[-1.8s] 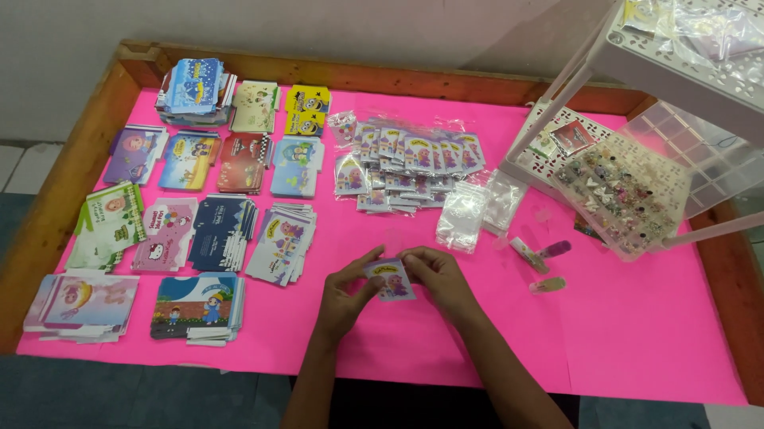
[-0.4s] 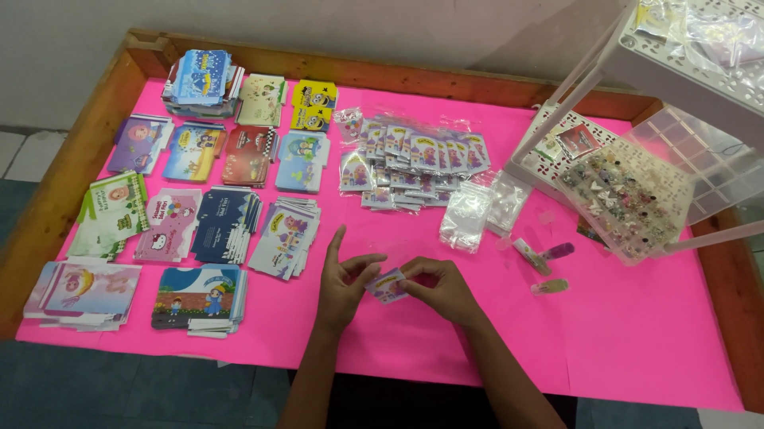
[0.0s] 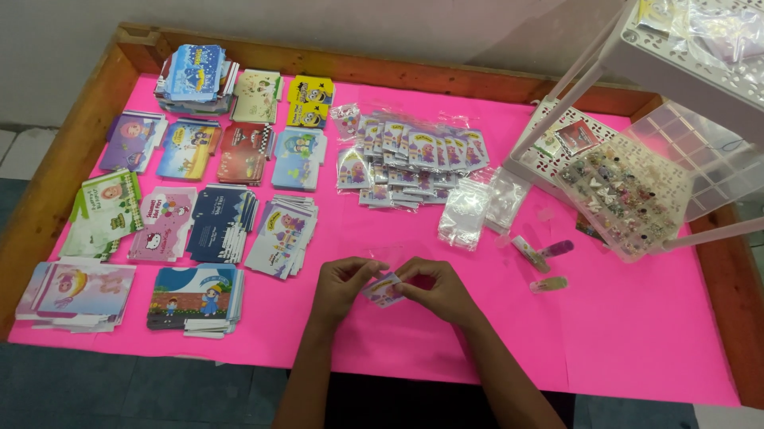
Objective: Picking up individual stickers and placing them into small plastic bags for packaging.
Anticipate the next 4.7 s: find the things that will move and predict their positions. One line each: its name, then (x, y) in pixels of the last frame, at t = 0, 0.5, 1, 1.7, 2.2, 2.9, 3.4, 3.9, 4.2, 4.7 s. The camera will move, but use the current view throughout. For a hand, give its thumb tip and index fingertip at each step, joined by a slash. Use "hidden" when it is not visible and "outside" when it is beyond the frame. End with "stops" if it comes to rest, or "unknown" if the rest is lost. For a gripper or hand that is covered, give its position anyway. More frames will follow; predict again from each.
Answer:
folded purple cartoon card: (384, 290) (406, 236) (390, 236) (418, 242) (394, 275) (385, 289) (388, 307) (384, 280) (387, 278) (405, 282)
small clear plastic bag: (382, 263) (384, 284) (383, 285) (380, 287) (374, 288) (374, 277) (370, 275) (378, 246) (375, 248) (379, 255)
left hand: (377, 266)/(383, 266) (381, 264)/(383, 264) (382, 264)/(386, 263) (378, 263)/(373, 246) (374, 260)/(368, 252) (363, 260)/(384, 262) (355, 254)/(363, 250) (363, 261)/(366, 254) (366, 262)/(375, 259) (371, 263)/(378, 263)
right hand: (395, 292)/(395, 287) (421, 240)/(420, 245) (400, 238)/(400, 241) (431, 240)/(428, 242) (402, 273)/(405, 273) (390, 290)/(393, 287) (383, 309)/(386, 306) (390, 277)/(389, 275) (396, 279)/(395, 276) (412, 281)/(414, 281)

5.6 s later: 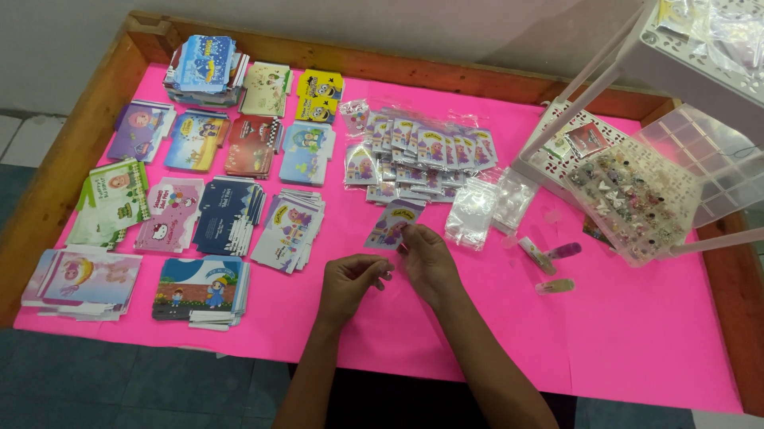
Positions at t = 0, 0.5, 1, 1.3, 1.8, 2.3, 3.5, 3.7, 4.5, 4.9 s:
folded purple cartoon card: (394, 225) (400, 228) (398, 245) (398, 259) (385, 281) (393, 248) (417, 140) stops
small clear plastic bag: (384, 284) (386, 282) (389, 281) (391, 277) (387, 276) (393, 246) (417, 137) stops
purple cartoon card with white back: (284, 234) (284, 234) (284, 234) (284, 234) (284, 234) (284, 234) (284, 234) (295, 222) (293, 223) (398, 229)
left hand: (384, 266)/(387, 261) (379, 262)/(383, 257) (381, 261)/(385, 258) (383, 260)/(388, 257) (381, 257)/(387, 256) (362, 243)/(370, 230) (340, 248)/(336, 233) (321, 239)/(302, 227) (303, 229)/(302, 230) (396, 252)/(394, 248)
right hand: (406, 228)/(404, 229) (414, 232)/(414, 234) (411, 238)/(418, 211) (409, 248)/(409, 235) (394, 272)/(393, 258) (412, 250)/(413, 245) (401, 264)/(397, 255) (403, 265)/(398, 258) (405, 263)/(400, 257) (426, 270)/(412, 237)

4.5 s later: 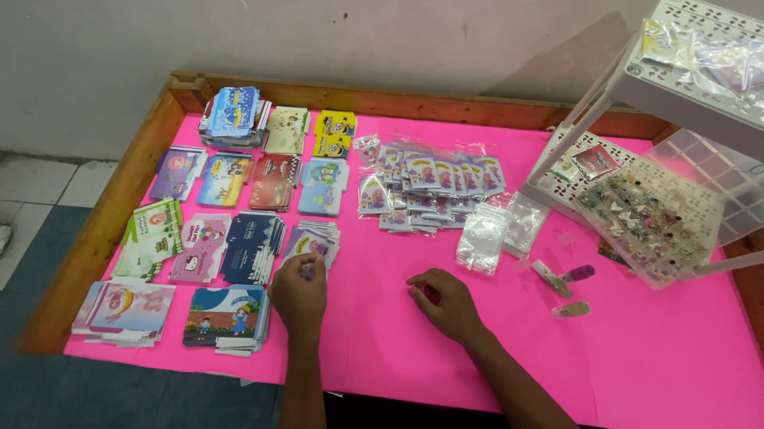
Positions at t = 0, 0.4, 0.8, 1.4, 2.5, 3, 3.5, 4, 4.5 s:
purple cartoon card with white back: (307, 255) (404, 259) (408, 269) stops
left hand: (316, 260)/(316, 261) (404, 281)/(402, 277) (396, 299)/(394, 266) (406, 296)/(402, 298) (402, 296)/(404, 293) (402, 297)/(404, 293) (390, 297)/(401, 293) (416, 298)/(406, 287) (406, 297)/(400, 285)
right hand: (415, 292)/(410, 286) (432, 299)/(420, 266) (425, 289)/(422, 278) (415, 293)/(413, 289) (414, 295)/(417, 287) (417, 295)/(420, 288) (427, 297)/(423, 289) (427, 298)/(423, 289) (417, 299)/(417, 290)

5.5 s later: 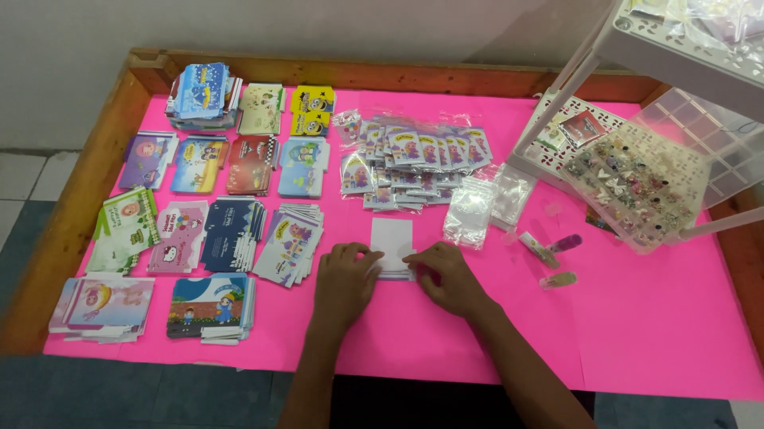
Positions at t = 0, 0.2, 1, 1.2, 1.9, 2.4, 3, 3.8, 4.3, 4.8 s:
left hand: (376, 269)/(379, 256) (399, 284)/(404, 268) (380, 282)/(382, 281) (390, 295)/(380, 284) (384, 291)/(370, 285) (381, 285)/(373, 285) (381, 279)/(372, 281) (381, 279)/(372, 277) (378, 277)/(372, 275) (391, 277)/(374, 275)
right hand: (421, 275)/(408, 266) (428, 272)/(406, 263) (406, 277)/(405, 274) (400, 278)/(401, 276) (395, 283)/(394, 281) (398, 286)/(402, 283) (396, 282)/(400, 279) (395, 277)/(398, 273) (396, 280)/(399, 274) (401, 281)/(401, 277)

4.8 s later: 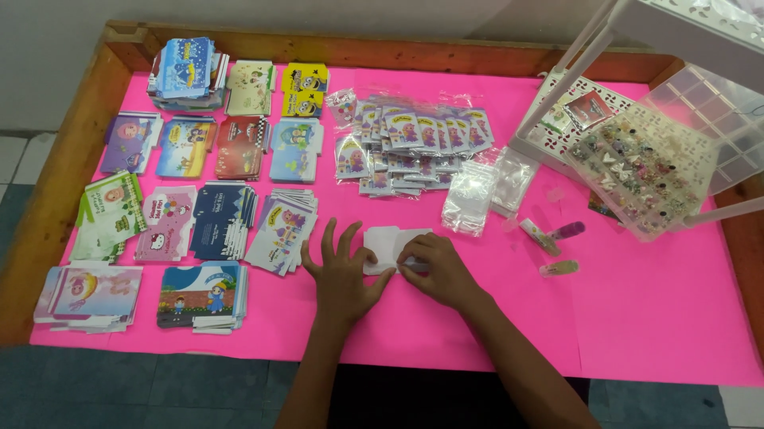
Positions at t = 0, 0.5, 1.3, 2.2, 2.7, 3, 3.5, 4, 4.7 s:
left hand: (391, 267)/(373, 264) (345, 252)/(355, 247) (374, 263)/(373, 251) (378, 268)/(373, 250) (377, 271)/(372, 251) (374, 262)/(373, 256) (392, 267)/(398, 253) (386, 267)/(393, 253) (394, 273)/(392, 241)
right hand: (401, 270)/(401, 266) (398, 268)/(401, 263) (379, 271)/(398, 262) (396, 267)/(394, 262) (396, 265)/(396, 261) (401, 263)/(398, 259) (407, 254)/(408, 246) (471, 250)/(466, 244) (404, 243)/(409, 226)

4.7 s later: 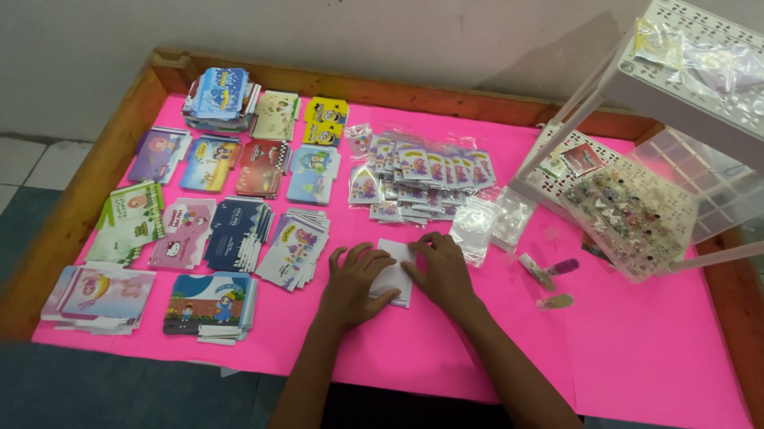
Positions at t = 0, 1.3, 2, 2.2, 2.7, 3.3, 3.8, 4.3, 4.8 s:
purple cartoon card with white back: (393, 273) (396, 271) (397, 273) (398, 273) (402, 276) (402, 276) (403, 276) (401, 275) (407, 280)
left hand: (395, 292)/(395, 262) (378, 281)/(374, 278) (383, 282)/(381, 278) (383, 282)/(380, 277) (394, 281)/(403, 267) (393, 278)/(399, 259) (390, 274)/(399, 256) (380, 275)/(389, 255) (400, 285)/(402, 266)
right hand: (406, 264)/(411, 248) (404, 298)/(399, 290) (404, 299)/(400, 291) (405, 300)/(401, 292) (406, 301)/(401, 293) (399, 306)/(400, 277) (402, 325)/(409, 282) (408, 333)/(400, 294) (409, 334)/(401, 294)

